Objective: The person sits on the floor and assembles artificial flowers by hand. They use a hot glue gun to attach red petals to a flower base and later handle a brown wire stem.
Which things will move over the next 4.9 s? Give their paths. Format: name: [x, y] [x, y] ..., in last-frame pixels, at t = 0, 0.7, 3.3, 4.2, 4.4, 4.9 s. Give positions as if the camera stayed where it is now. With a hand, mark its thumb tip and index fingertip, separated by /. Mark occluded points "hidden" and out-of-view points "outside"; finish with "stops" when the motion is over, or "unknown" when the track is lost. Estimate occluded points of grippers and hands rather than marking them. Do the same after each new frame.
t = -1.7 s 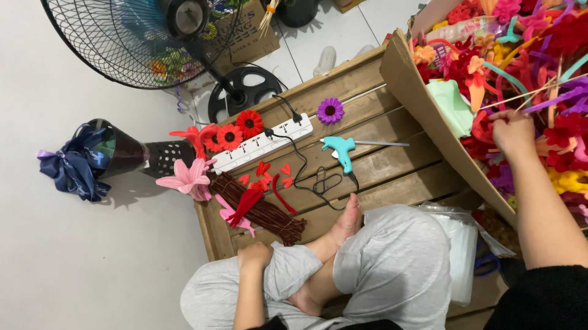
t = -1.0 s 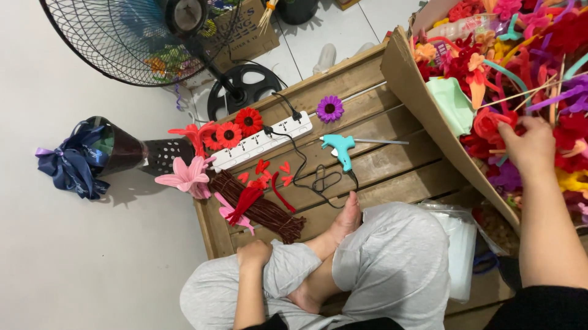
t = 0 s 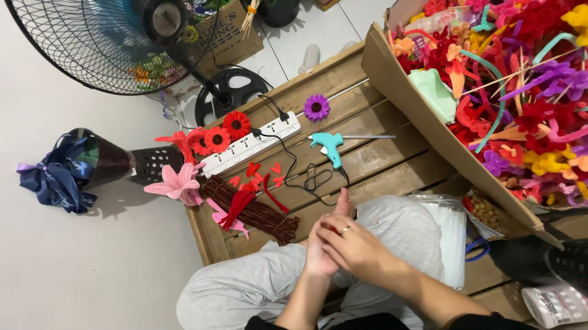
bunch of small red heart-shaped petals: [410, 219] [319, 309] hidden [276, 282] [285, 246] [341, 209]
left hand: [326, 213]/[341, 193] [331, 279]/[325, 284] [330, 186]/[357, 187] [276, 266]/[286, 275] [280, 224]/[292, 231] [333, 181]/[347, 191]
right hand: [323, 246]/[316, 229] [490, 161]/[475, 156] [477, 99]/[479, 107] [456, 109]/[465, 110] [456, 114]/[470, 117] [479, 117]/[489, 122]

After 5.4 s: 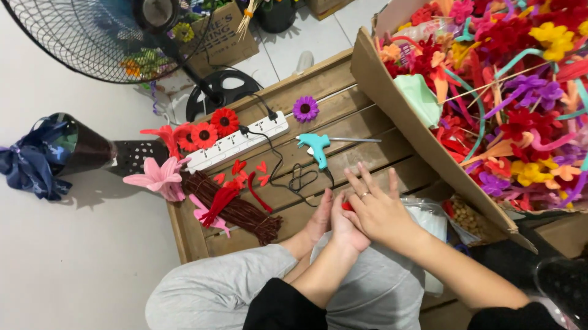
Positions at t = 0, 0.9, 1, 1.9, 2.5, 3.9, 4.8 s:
bunch of small red heart-shaped petals: [347, 206] [304, 276] [299, 278] [304, 280] [304, 279] [304, 274] [300, 270]
left hand: [354, 182]/[366, 193] [303, 241]/[313, 262] [300, 243]/[307, 261] [305, 248]/[311, 261] [305, 248]/[309, 262] [306, 245]/[309, 256] [301, 241]/[305, 252]
right hand: [341, 212]/[351, 197] [458, 134]/[468, 117] [457, 136]/[468, 113] [450, 133]/[449, 122] [447, 136]/[453, 131] [417, 136]/[422, 131] [463, 128]/[463, 130]

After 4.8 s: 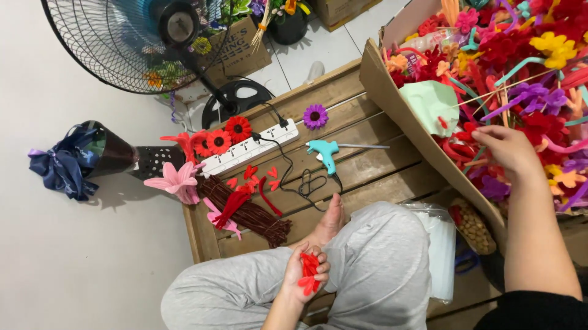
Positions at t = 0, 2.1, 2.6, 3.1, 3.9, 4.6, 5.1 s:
bunch of small red heart-shaped petals: [309, 273] [279, 268] [285, 267] [280, 258] [259, 241] [278, 206] [264, 179]
left hand: [309, 244]/[313, 255] [268, 240]/[277, 247] [273, 241]/[283, 248] [269, 233]/[280, 241] [257, 224]/[264, 216] [250, 224]/[235, 213] [251, 219]/[249, 212]
right hand: [472, 133]/[472, 135] [415, 125]/[424, 134] unknown

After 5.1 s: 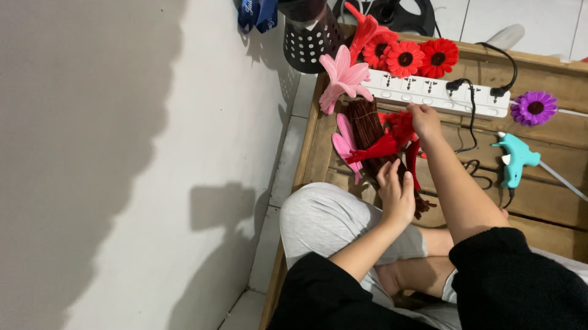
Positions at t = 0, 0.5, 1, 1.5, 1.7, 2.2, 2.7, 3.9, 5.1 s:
single brown pipe cleaner stem: hidden hidden hidden hidden hidden [411, 198] [422, 220] [418, 269] [543, 251]
left hand: [407, 172]/[398, 159] [360, 155]/[363, 148] [390, 187]/[397, 184] [375, 169]/[381, 162] [394, 178]/[397, 173] [399, 187]/[400, 183] [413, 214]/[415, 212] [536, 272]/[529, 264] [564, 275]/[572, 273]
right hand: [405, 102]/[408, 106] [427, 160]/[424, 161] [409, 203]/[407, 194] [404, 205]/[405, 198] [421, 183]/[418, 177] [421, 210]/[418, 200] [437, 237]/[427, 222] [504, 249]/[502, 243] [538, 233]/[526, 233]

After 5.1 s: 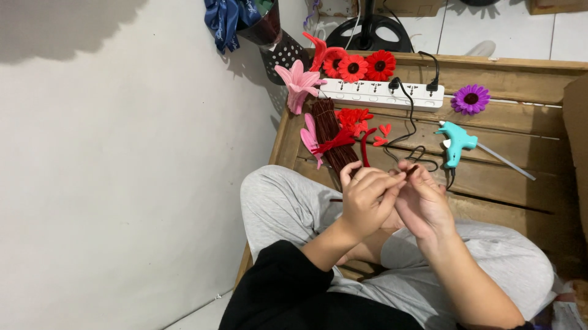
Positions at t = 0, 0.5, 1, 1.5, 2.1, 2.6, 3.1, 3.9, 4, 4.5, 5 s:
single brown pipe cleaner stem: [404, 174] [370, 176] [374, 181] [384, 188] [322, 190] [387, 175] [416, 187] [388, 187] [392, 190] [384, 190] [397, 189]
left hand: [402, 181]/[404, 177] [387, 174]/[384, 176] [392, 180]/[393, 175] [409, 179]/[410, 172] [395, 180]/[396, 174] [406, 173]/[409, 166] [429, 186]/[430, 177] [412, 186]/[411, 184] [411, 193]/[410, 189] [410, 190]/[414, 184] [424, 189]/[426, 181]
right hand: [416, 170]/[407, 170] [414, 174]/[411, 163] [401, 176]/[404, 177] [417, 174]/[418, 176] [405, 182]/[408, 172] [410, 176]/[416, 175] [436, 182]/[442, 184] [434, 186]/[427, 177] [425, 192]/[419, 187] [414, 188]/[416, 187] [432, 186]/[435, 188]

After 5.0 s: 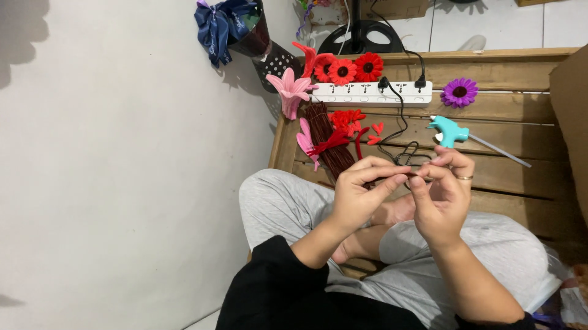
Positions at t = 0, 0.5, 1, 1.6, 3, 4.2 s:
single brown pipe cleaner stem: [381, 181] [407, 187] [318, 170] [410, 174] [370, 175] [404, 166]
left hand: [405, 178]/[405, 170] [414, 188]/[414, 181] [388, 182]/[385, 177] [402, 178]/[405, 165] [390, 171]/[395, 165] [407, 164]/[410, 158]
right hand: [414, 175]/[419, 177] [426, 191]/[429, 191] [395, 188]/[391, 179] [418, 176]/[423, 174] [397, 175]/[402, 173] [408, 173]/[412, 173]

